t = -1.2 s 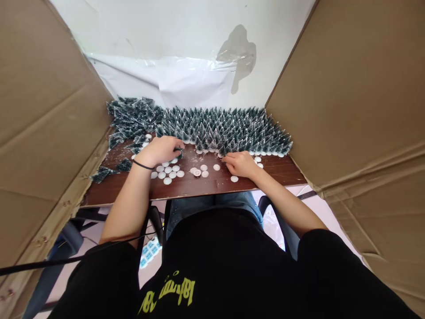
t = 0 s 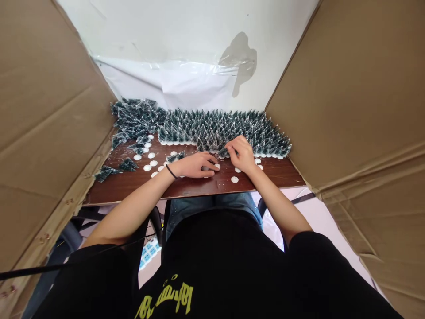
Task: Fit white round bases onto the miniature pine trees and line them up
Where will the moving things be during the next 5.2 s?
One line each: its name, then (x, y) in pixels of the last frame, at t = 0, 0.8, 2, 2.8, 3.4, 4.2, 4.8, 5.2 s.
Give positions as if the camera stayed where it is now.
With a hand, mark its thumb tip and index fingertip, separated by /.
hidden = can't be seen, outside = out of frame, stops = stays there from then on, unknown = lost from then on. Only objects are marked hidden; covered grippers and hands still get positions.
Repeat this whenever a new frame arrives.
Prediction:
miniature snowy pine tree: (226, 149) (219, 156) (215, 156) (219, 150) (219, 151) (214, 151) stops
white round base: (217, 166) (216, 162) (214, 160) stops
left hand: (213, 173)/(219, 172) (210, 168)/(217, 168) (210, 163)/(215, 163) (213, 154)/(215, 156) (211, 154)/(222, 147) (208, 153)/(214, 148) (209, 155)/(213, 158) (209, 156)/(215, 158)
right hand: (229, 145)/(225, 151) (223, 150)/(220, 154) (217, 150)/(214, 153) (224, 145)/(223, 147) (223, 146)/(223, 148) (215, 152)/(215, 149) (216, 148)/(215, 149) (216, 148)/(215, 148)

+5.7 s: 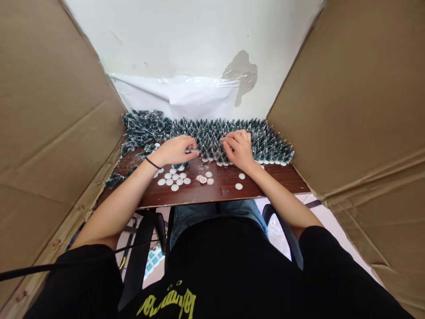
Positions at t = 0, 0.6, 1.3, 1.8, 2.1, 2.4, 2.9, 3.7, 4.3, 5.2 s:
miniature snowy pine tree: (191, 151) (189, 147) (191, 154) (192, 155) (193, 154) (195, 151) (201, 149) (200, 151) (195, 160) (195, 163)
white round base: hidden (178, 160) (178, 161) (179, 161) (179, 161) (180, 161) (186, 162) (188, 167) (191, 168) (191, 169)
left hand: (197, 153)/(193, 153) (187, 150)/(189, 143) (191, 157)/(196, 146) (182, 164)/(188, 157) (181, 163)/(178, 162) (181, 163)/(177, 161) (187, 163)/(186, 161) (190, 167)/(192, 164) (192, 169)/(190, 168) (191, 170)/(189, 168)
right hand: (223, 142)/(219, 142) (196, 156)/(192, 151) (196, 156)/(193, 155) (200, 153)/(194, 153) (200, 152)/(194, 152) (201, 150)/(195, 150) (206, 146)/(202, 145) (204, 147)/(202, 150) (198, 157)/(195, 159) (200, 156)/(195, 161)

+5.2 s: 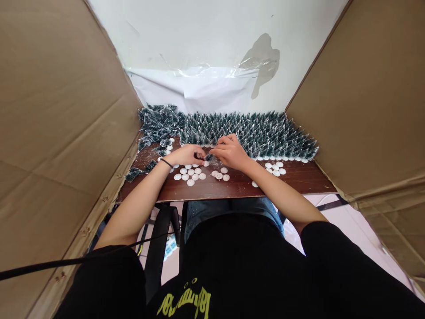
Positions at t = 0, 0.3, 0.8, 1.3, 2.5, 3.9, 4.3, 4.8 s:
miniature snowy pine tree: (210, 157) (210, 156) (208, 158) (206, 158) (208, 153) (211, 148) hidden hidden
white round base: (206, 163) (206, 163) (206, 164) (206, 164) (207, 158) (211, 152) hidden hidden
left hand: (206, 164)/(204, 162) (205, 164)/(203, 162) (205, 164)/(202, 162) (204, 163)/(202, 161) (202, 154)/(201, 158) (202, 154)/(206, 153) (185, 158)/(192, 156) (188, 154)/(199, 149)
right hand: (215, 151)/(210, 155) (215, 150)/(210, 155) (213, 151)/(207, 155) (209, 154)/(203, 157) (205, 165)/(211, 165) (205, 162)/(212, 152) (206, 159)/(208, 154) (207, 157)/(205, 152)

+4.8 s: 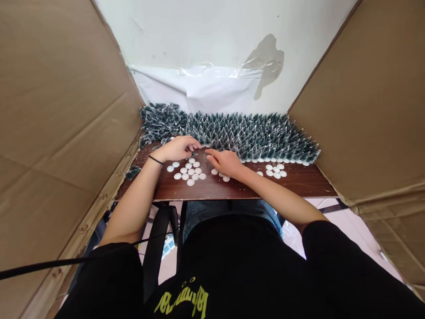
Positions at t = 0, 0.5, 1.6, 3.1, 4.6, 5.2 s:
miniature snowy pine tree: (194, 147) (207, 151) (208, 151) (209, 159) (211, 157) (215, 149)
white round base: (191, 160) (191, 160) (202, 159) (207, 164) (214, 163) (215, 157)
left hand: (188, 153)/(200, 149) (205, 154)/(210, 150) (200, 159)/(201, 159) (205, 166)/(205, 163) (204, 157)/(201, 160) (207, 159)/(214, 159)
right hand: (208, 157)/(206, 151) (205, 161)/(204, 154) (214, 150)/(207, 150) (216, 155)/(208, 161) (215, 151)/(208, 155) (222, 141)/(215, 141)

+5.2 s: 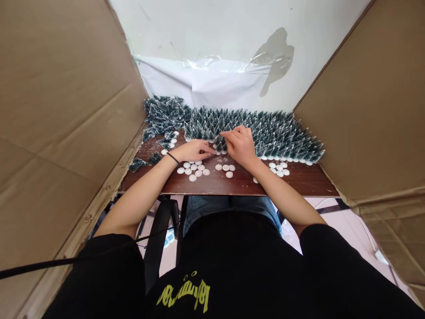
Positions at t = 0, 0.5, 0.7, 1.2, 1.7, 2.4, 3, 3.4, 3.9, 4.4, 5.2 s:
miniature snowy pine tree: hidden hidden hidden hidden (168, 135) (170, 130) (216, 139) (227, 133) (240, 131) (243, 134) (233, 161)
miniature snowy pine tree: hidden hidden hidden hidden hidden (163, 134) (211, 141) (209, 136) (204, 157) (199, 153) (199, 150)
left hand: (210, 154)/(217, 155) (211, 156)/(218, 155) (210, 156)/(217, 156) (189, 142)/(194, 146) (174, 146)/(166, 133) (170, 131)/(172, 126) (212, 143)/(212, 134) (210, 140)/(210, 133) (200, 153)/(210, 158) (196, 149)/(206, 155) (226, 175)/(231, 172)
right hand: (226, 137)/(219, 136) (220, 143)/(217, 143) (222, 142)/(216, 140) (216, 149)/(209, 152) (216, 151)/(209, 153) (215, 151)/(209, 153) (216, 144)/(213, 134) (227, 136)/(224, 129) (237, 130)/(229, 127) (238, 134)/(234, 133) (238, 157)/(231, 160)

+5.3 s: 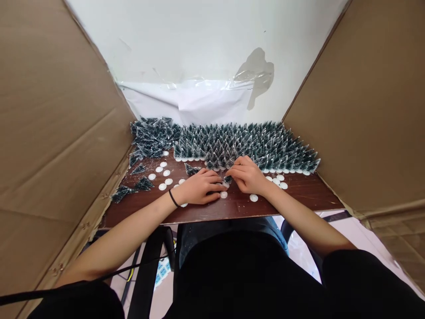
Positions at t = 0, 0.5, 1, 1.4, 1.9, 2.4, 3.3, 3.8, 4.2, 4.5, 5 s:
miniature snowy pine tree: (226, 180) (228, 180) (225, 178) (225, 170) (226, 168) (226, 167) hidden hidden hidden hidden hidden
white round base: (226, 186) (225, 185) (223, 183) (223, 177) (226, 174) (225, 174) hidden hidden hidden hidden hidden
miniature snowy pine tree: (192, 170) (192, 170) (192, 170) (192, 170) (192, 170) (195, 170) (206, 175) (222, 166) (225, 164) (230, 160) (217, 167)
left hand: (220, 195)/(226, 191) (219, 192)/(225, 190) (218, 188)/(224, 186) (222, 189)/(225, 178) (223, 190)/(226, 178) (195, 171)/(196, 164) (215, 180)/(218, 174) (200, 174)/(201, 173) (205, 178)/(200, 180) (218, 185)/(217, 183) (213, 175)/(212, 176)
right hand: (233, 174)/(226, 178) (233, 175)/(226, 178) (229, 174)/(225, 174) (229, 167)/(226, 169) (230, 165)/(226, 167) (231, 166)/(223, 164) (217, 181)/(213, 175) (226, 173)/(217, 167) (231, 167)/(220, 157) (232, 167)/(224, 156) (226, 172)/(218, 167)

